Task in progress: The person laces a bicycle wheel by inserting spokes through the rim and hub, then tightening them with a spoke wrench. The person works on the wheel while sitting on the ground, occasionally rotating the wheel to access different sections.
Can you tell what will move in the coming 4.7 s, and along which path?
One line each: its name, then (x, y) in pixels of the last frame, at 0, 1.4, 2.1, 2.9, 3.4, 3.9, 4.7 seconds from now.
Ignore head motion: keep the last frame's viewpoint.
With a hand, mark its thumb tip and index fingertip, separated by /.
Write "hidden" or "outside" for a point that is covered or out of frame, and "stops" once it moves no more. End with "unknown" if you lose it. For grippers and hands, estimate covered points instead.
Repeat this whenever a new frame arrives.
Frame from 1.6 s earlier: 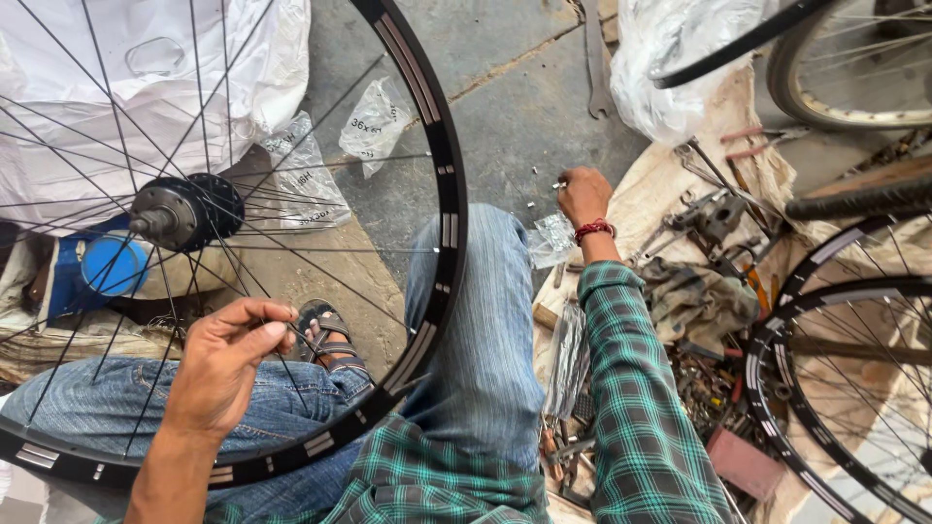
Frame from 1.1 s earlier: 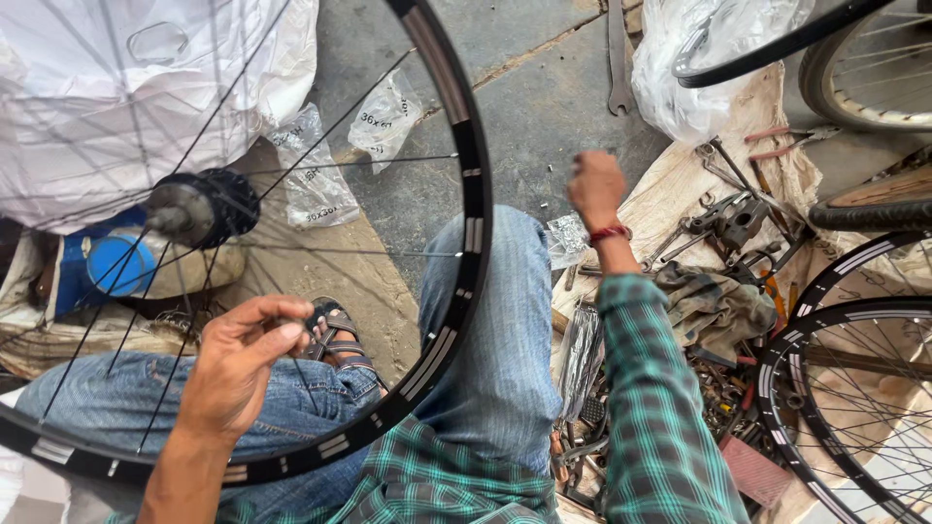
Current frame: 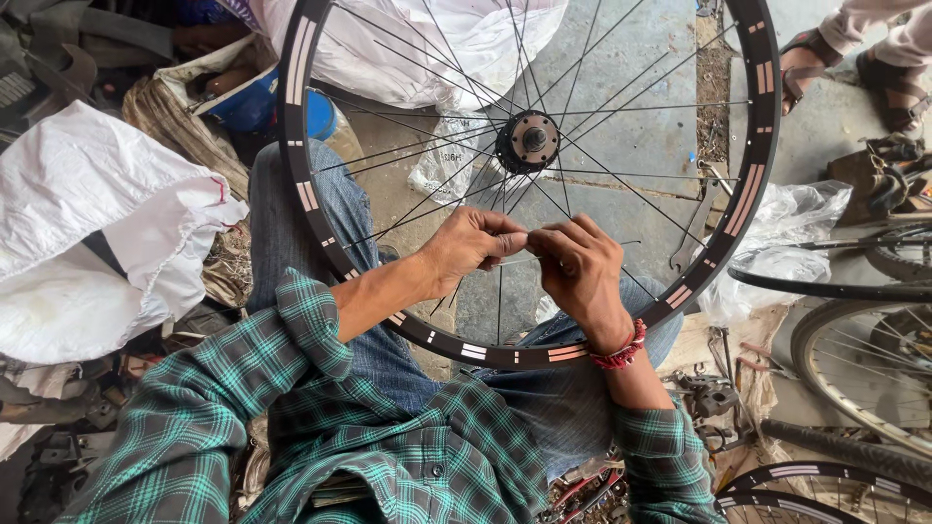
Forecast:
loose black spoke: (582, 242) (636, 242) (625, 260) (627, 261) (631, 266) (632, 270) (635, 274)
small silver spoke nipple: (526, 240) hidden (523, 246) (524, 247) (521, 247) (522, 245) (549, 257)
left hand: (524, 239)/(526, 243) (524, 245)/(520, 242) (521, 247)/(517, 249) (522, 251)/(518, 253) (522, 251)/(517, 248) (522, 249)/(518, 245) (518, 216)/(516, 229)
right hand: (538, 244)/(535, 237) (583, 232)/(602, 230) (566, 248)/(591, 251) (563, 248)/(589, 251) (556, 256)/(582, 248) (559, 257)/(580, 255) (570, 245)/(595, 245)

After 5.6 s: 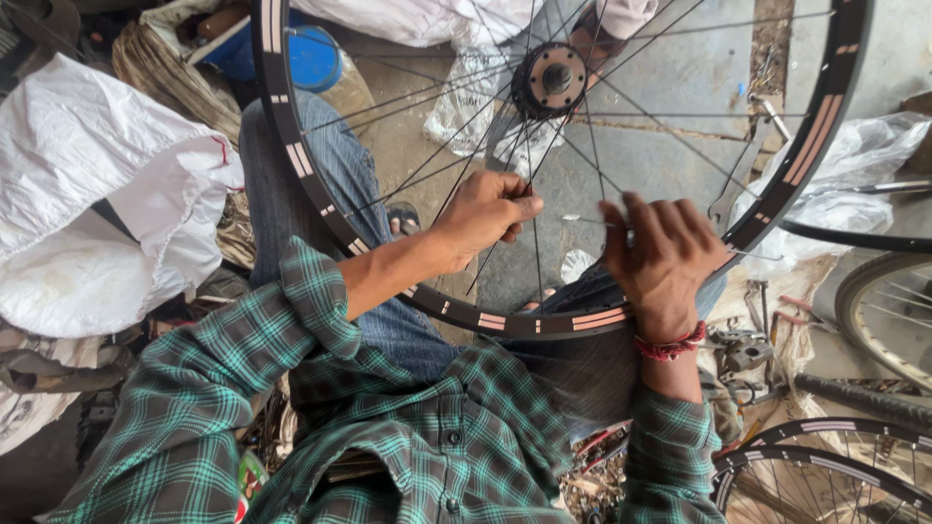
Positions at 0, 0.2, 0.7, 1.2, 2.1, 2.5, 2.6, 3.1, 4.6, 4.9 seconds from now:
loose black spoke: (670, 237) (723, 239) hidden hidden (640, 418) (579, 391) (581, 389) (585, 388) (590, 393) (593, 390)
left hand: (542, 201)/(535, 213) (545, 216)/(525, 221) (556, 248)/(522, 238) (568, 235)/(548, 224) (571, 231)/(549, 230) (573, 232)/(546, 230) (573, 231)/(547, 231) (569, 230)/(545, 233) (570, 245)/(560, 235) (573, 322)/(573, 310)
right hand: (613, 201)/(629, 203) (714, 199)/(710, 203) (744, 223)/(795, 190) (786, 210)/(813, 195) (639, 378)/(635, 376) (571, 379)/(581, 366) (569, 370)/(580, 358) (576, 362)/(588, 353) (583, 361)/(587, 353) (576, 364)/(586, 356)

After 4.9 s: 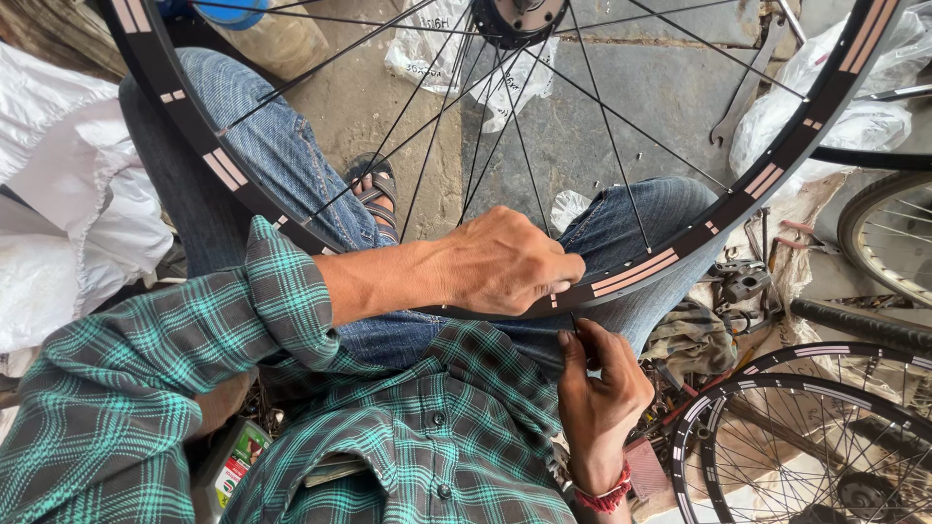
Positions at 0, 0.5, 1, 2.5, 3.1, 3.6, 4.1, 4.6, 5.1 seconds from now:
left hand: (562, 289)/(561, 275) (562, 282)/(554, 267) (569, 282)/(562, 266) (569, 280)/(553, 268) (573, 281)/(558, 269) (572, 278)/(548, 264) (568, 283)/(552, 267) (575, 274)/(551, 263) (556, 279)/(550, 256)

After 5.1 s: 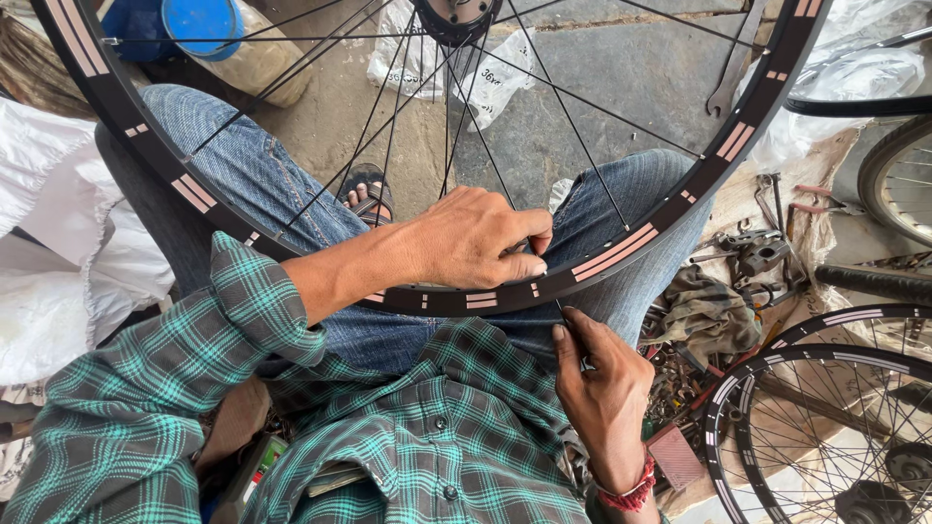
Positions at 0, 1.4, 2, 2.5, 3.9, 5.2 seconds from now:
loose black spoke: (584, 354) (578, 349) (575, 342) (577, 337) (540, 308) (502, 313)
left hand: (536, 269)/(530, 247) (545, 270)/(537, 253) (545, 262)/(536, 252) (547, 264)/(537, 256) (504, 178)/(527, 155) (508, 184)/(532, 148)
right hand: (561, 327)/(568, 311) (554, 337)/(564, 319) (557, 351)/(573, 350) (560, 357)/(590, 353) (518, 305)/(526, 293) (505, 278)/(501, 269)

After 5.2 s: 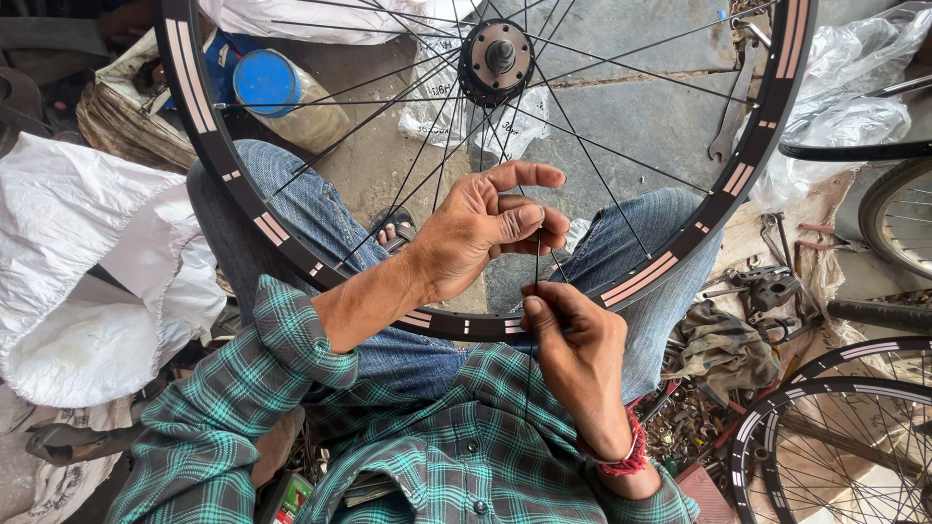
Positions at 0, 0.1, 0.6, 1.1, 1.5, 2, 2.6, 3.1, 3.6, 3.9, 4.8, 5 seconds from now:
black bicycle wheel with striped rim: (497, 61) (497, 61) (497, 61) (499, 57) (491, 63) (505, 74) (485, 96) (492, 101) (497, 95) (495, 97) stops
loose black spoke: (533, 332) (536, 332) (554, 339) hidden hidden hidden hidden hidden (620, 414) (572, 412) (571, 395) (574, 395)
small silver spoke nipple: (539, 233) (539, 233) (543, 235) hidden hidden hidden hidden hidden hidden (567, 349) hidden hidden
left hand: (539, 213)/(559, 183) (538, 213)/(560, 181) (542, 222)/(565, 189) (544, 280)/(550, 275) (508, 307)/(506, 296) (494, 308)/(493, 303) (481, 288)/(486, 284) (527, 305)/(516, 303) (540, 311)/(539, 302) (546, 305)/(544, 301) (548, 298)/(539, 291) (550, 294)/(543, 288)
right hand: (534, 300)/(530, 292) (539, 298)/(526, 290) (541, 297)/(539, 303) (825, 58)/(845, 61) (744, 12)/(784, 53) (790, 45)/(796, 58) (797, 79)/(791, 93) (829, 89)/(814, 106) (608, 394)/(603, 381) (561, 392)/(560, 373) (557, 362)/(560, 339) (561, 359)/(563, 337)

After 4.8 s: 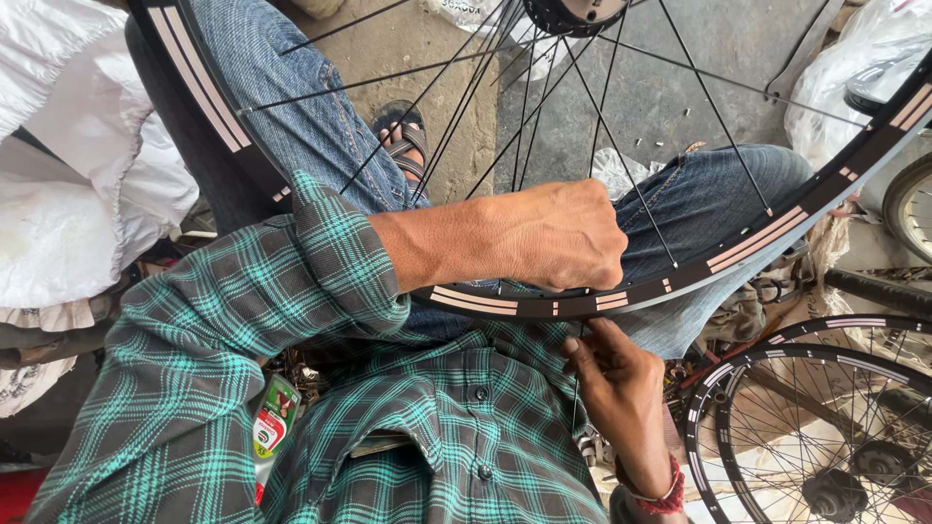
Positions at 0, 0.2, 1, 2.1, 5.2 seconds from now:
black bicycle wheel with striped rim: (574, 7) (574, 6) (581, 9) (579, 7) (592, 49)
left hand: (579, 272)/(569, 262) (583, 269)/(576, 260) (592, 311)/(631, 282) (608, 293)/(645, 273) (609, 326)/(635, 314)
right hand: (570, 341)/(577, 315) (575, 339)/(581, 314) (585, 340)/(570, 335) (580, 364)/(571, 340) (547, 338)/(548, 331)

